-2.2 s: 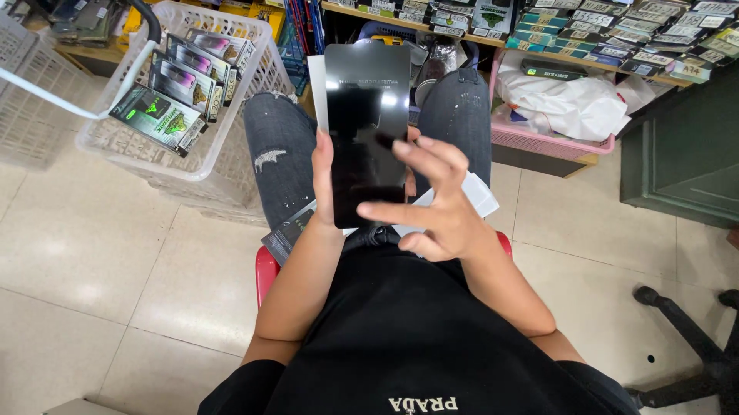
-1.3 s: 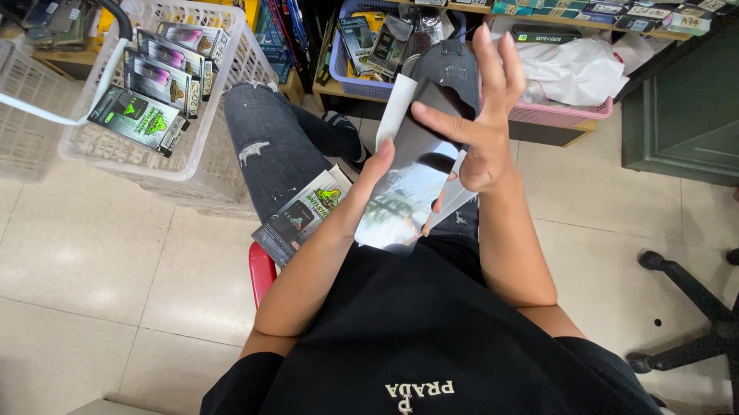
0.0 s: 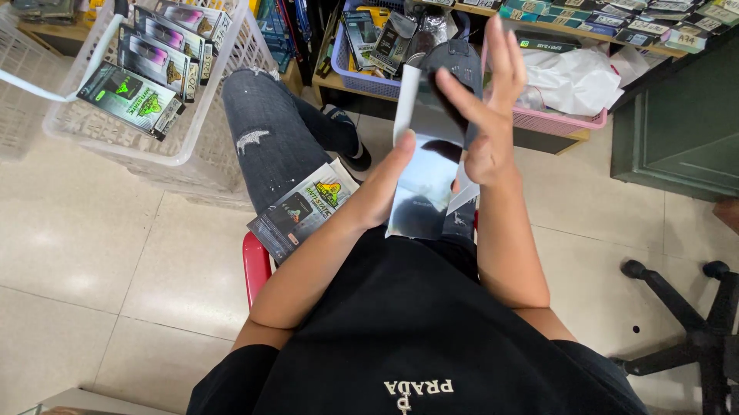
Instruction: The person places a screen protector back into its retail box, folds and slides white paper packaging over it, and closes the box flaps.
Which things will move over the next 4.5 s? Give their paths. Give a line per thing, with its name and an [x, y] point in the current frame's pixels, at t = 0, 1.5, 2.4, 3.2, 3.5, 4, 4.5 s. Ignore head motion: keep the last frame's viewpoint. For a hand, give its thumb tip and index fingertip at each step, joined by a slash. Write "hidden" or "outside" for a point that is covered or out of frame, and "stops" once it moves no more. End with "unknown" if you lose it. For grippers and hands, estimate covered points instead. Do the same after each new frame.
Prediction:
black glass screen protector: [430, 156] [551, 131] [516, 130] [441, 133] [437, 133] [411, 149] hidden
white paper sleeve: [405, 110] [398, 164] [393, 170] [390, 150] [393, 148] [396, 153] [418, 178]
left hand: [404, 134]/[452, 159] [421, 165]/[419, 123] [423, 161]/[420, 105] [420, 144]/[412, 97] [422, 159]/[412, 111] [416, 157]/[411, 144] [422, 183]/[421, 164]
right hand: [486, 141]/[431, 78] [643, 131]/[682, 111] [582, 126]/[644, 110] [484, 124]/[500, 119] [478, 126]/[500, 118] [430, 165]/[428, 152] [452, 176]/[442, 162]

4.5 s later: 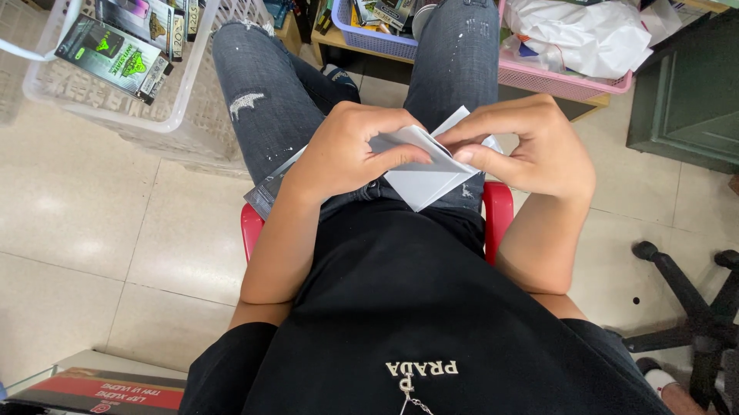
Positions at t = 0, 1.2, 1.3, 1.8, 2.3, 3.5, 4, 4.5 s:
white paper sleeve: [421, 156] [426, 113] [427, 115] [403, 122] [405, 140] [436, 144] [409, 159] [409, 171]
silver and black screen protector retail box: [273, 187] [273, 187] [320, 177] [324, 178] [316, 168] [335, 176] [327, 186] [318, 190]
left hand: [425, 161]/[425, 140] [362, 159]/[357, 127] [347, 191]/[334, 130] [339, 212]/[337, 138] [352, 187]/[292, 134] [351, 208]/[337, 166] [353, 207]/[329, 165] [351, 209]/[339, 165]
right hand: [459, 154]/[448, 137] [476, 93]/[485, 87] [473, 98]/[478, 87] [453, 102]/[467, 88] [481, 138]/[520, 133] [491, 140]/[531, 130] [465, 163]/[508, 166] [463, 174]/[499, 164]

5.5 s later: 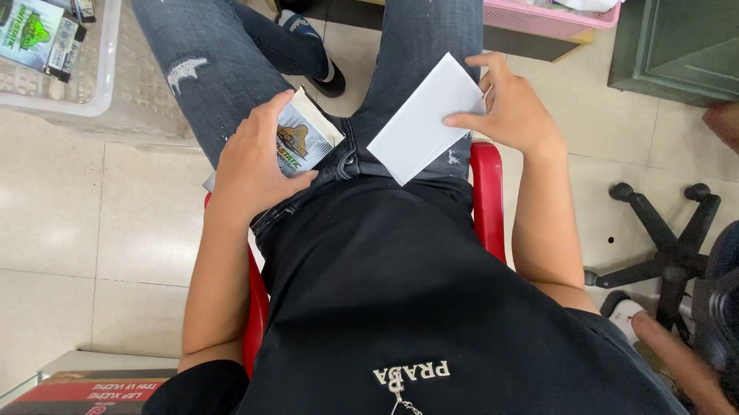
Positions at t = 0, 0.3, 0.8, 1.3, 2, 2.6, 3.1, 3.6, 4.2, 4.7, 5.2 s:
black screen protector with gold gorilla logo: hidden hidden hidden hidden hidden hidden [482, 136] [474, 143] [465, 152] [352, 61] [332, 58]
white paper sleeve: [424, 119] [428, 117] [439, 133] [427, 176] [373, 211] [381, 185] [400, 164] [318, 38] [422, 92] outside [238, 4]
silver and black screen protector retail box: [289, 148] [290, 151] [169, 260] stops
left hand: [313, 176]/[289, 91] [315, 180]/[291, 102] [428, 211]/[466, 137] [429, 249]/[463, 199] [353, 266]/[361, 195] [361, 254]/[368, 200] [372, 243]/[383, 189] [348, 117]/[384, 92] [419, 116]/[490, 179] [284, 40]/[404, 58] [249, 45]/[351, 37]
right hand: [446, 125]/[472, 63] [476, 85]/[486, 84] [516, 61]/[534, 58] [476, 133]/[496, 128] [431, 221]/[436, 204] [433, 172]/[446, 156] [499, 119]/[517, 106] unknown

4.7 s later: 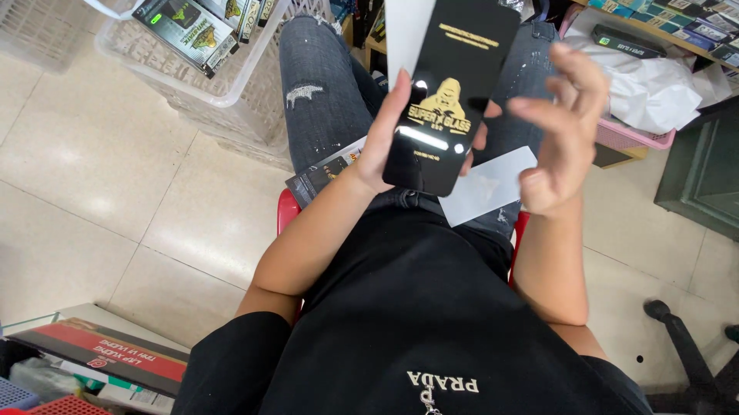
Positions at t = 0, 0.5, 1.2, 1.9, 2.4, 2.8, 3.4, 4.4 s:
black screen protector with gold gorilla logo: [448, 98] [435, 92] [460, 127] [458, 145] [453, 168] [654, 130] [596, 144] [452, 128]
white paper sleeve: [406, 40] [379, 42] [427, 74] [440, 89] [439, 130] [444, 137] [441, 152] [412, 137]
left hand: [402, 73]/[489, 104] [377, 71]/[453, 80] [417, 109]/[474, 140] [433, 128]/[481, 155] [430, 135]/[444, 120] [434, 134]/[435, 114] [442, 151]/[449, 110] [430, 117]/[429, 105]
right hand: [525, 174]/[513, 108] [416, 235]/[397, 177] [490, 196]/[442, 121] [501, 122]/[525, 48] [481, 156]/[488, 135] [725, 145]/outside [700, 158]/outside [501, 123]/[519, 119]

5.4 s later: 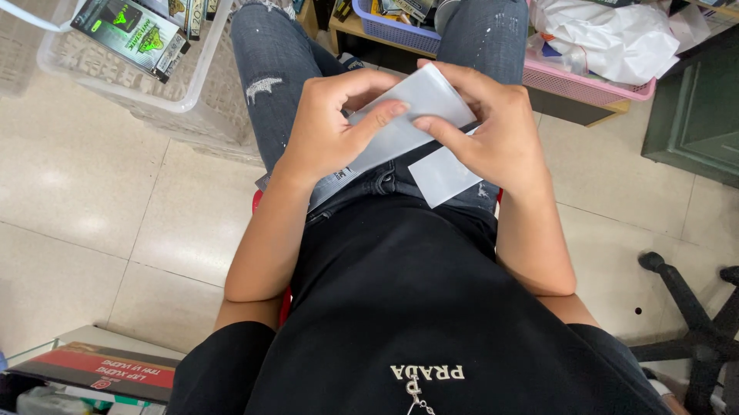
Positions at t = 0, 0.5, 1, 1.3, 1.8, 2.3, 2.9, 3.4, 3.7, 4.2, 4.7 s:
black screen protector with gold gorilla logo: hidden hidden hidden hidden hidden hidden hidden hidden hidden [461, 153] [521, 132]
white paper sleeve: [398, 121] [428, 103] [462, 136] [448, 136] [442, 132] [414, 143] hidden hidden hidden hidden hidden
white paper sleeve: [448, 173] [448, 173] [448, 173] [448, 173] [448, 173] [448, 173] [448, 173] [466, 151] [461, 144] [476, 182] [491, 175]
silver and black screen protector retail box: [323, 184] [338, 157] [346, 149] [345, 158] [351, 163] [356, 164] [368, 163] [347, 151] [348, 146] [320, 175] [320, 175]
left hand: [402, 111]/[402, 89] [364, 182]/[357, 115] [362, 167]/[338, 96] [366, 177]/[351, 115] [366, 185]/[357, 138] [375, 189]/[379, 139] [390, 192]/[389, 132] [363, 180]/[363, 104] [369, 172]/[358, 100] [450, 203]/[455, 199] [439, 201]/[448, 191]
right hand: [422, 125]/[433, 75] [465, 103]/[479, 93] [503, 131]/[526, 126] [488, 128]/[513, 116] [483, 126]/[512, 114] [440, 146]/[460, 91] [399, 159]/[402, 104] [489, 135]/[519, 97] [499, 116]/[509, 113] [485, 166]/[487, 154] [531, 168]/[538, 144]

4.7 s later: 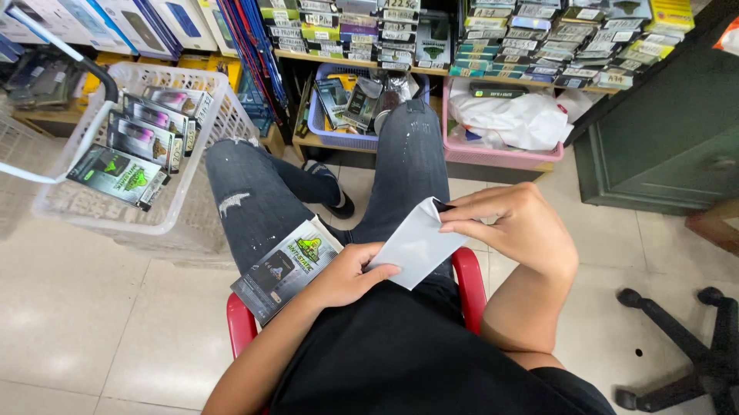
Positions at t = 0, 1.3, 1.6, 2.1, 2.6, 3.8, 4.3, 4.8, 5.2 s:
black screen protector with gold gorilla logo: [441, 206] [493, 158] [465, 177] [398, 225] [347, 203] [379, 224] [406, 193] [501, 135] [509, 148]
white paper sleeve: [416, 243] [358, 187] [395, 228] [424, 232] [424, 232] [424, 232] [424, 232] [402, 222] [385, 198]
left hand: [396, 271]/[404, 261] [309, 205]/[308, 202] [359, 214]/[355, 209] [356, 202]/[396, 207] [299, 200]/[366, 200] [353, 212]/[398, 219] [350, 252]/[340, 229] [427, 244]/[438, 214] [398, 201]/[392, 164]
right hand: [446, 233]/[446, 215] [553, 152]/[564, 148] [531, 149]/[560, 127] [432, 179]/[435, 145] [354, 278]/[327, 230] [388, 194]/[387, 142] [430, 170]/[436, 156] [552, 141]/[587, 110] [572, 148]/[613, 118]

